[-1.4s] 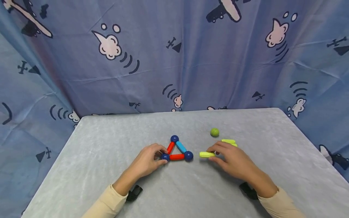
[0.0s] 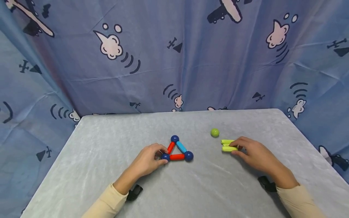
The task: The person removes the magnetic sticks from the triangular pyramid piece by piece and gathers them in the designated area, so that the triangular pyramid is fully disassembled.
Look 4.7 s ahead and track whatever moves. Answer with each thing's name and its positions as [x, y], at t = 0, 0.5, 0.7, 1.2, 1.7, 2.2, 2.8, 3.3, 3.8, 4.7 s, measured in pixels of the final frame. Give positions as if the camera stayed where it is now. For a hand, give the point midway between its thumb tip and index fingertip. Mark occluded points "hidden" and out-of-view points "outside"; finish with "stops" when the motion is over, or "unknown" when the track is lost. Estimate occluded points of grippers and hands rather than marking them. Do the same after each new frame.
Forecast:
right hand: [236, 150] [238, 151] [239, 152] [239, 152] [240, 152] [239, 151] [238, 151] [220, 152] [199, 154] [191, 157]

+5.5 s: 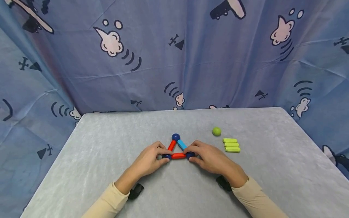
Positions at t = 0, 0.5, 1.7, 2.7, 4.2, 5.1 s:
dark blue magnetic ball: [190, 155] [190, 155] [195, 152] [198, 149] [207, 128] [207, 130]
right hand: [192, 158] [193, 155] [198, 152] [201, 151] [211, 128] [210, 130]

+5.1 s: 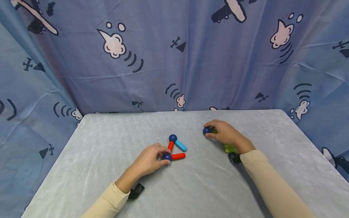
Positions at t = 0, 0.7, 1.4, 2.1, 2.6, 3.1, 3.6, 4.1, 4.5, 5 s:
right hand: [210, 131] [210, 130] [192, 147] [185, 159] [186, 161] stops

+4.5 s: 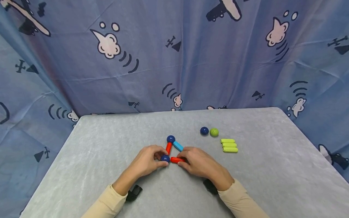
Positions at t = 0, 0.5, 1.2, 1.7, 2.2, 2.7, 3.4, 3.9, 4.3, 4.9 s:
red magnetic stick: [178, 160] [177, 161] [178, 160] [180, 157] [189, 152] [204, 142] [219, 146] [231, 150] [233, 152] [232, 155]
right hand: [183, 162] [183, 162] [183, 161] [186, 159] [195, 153] [210, 144] [226, 147] [238, 152] [239, 153] [240, 155]

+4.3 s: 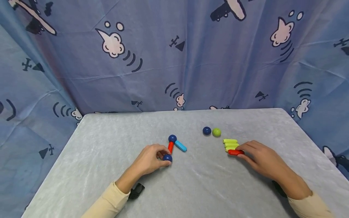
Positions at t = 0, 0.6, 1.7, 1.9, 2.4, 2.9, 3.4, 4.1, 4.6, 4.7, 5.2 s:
right hand: [242, 154] [243, 156] [241, 156] [241, 156] [232, 153] [212, 150] [198, 147] [184, 145] stops

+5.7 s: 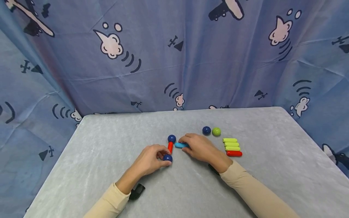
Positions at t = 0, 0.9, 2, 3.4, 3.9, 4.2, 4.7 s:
light blue magnetic stick: [182, 145] [182, 146] [195, 151] [215, 155] [223, 154] [226, 154] [226, 156]
right hand: [186, 146] [187, 148] [200, 152] [221, 156] [228, 154] [232, 155] [232, 156]

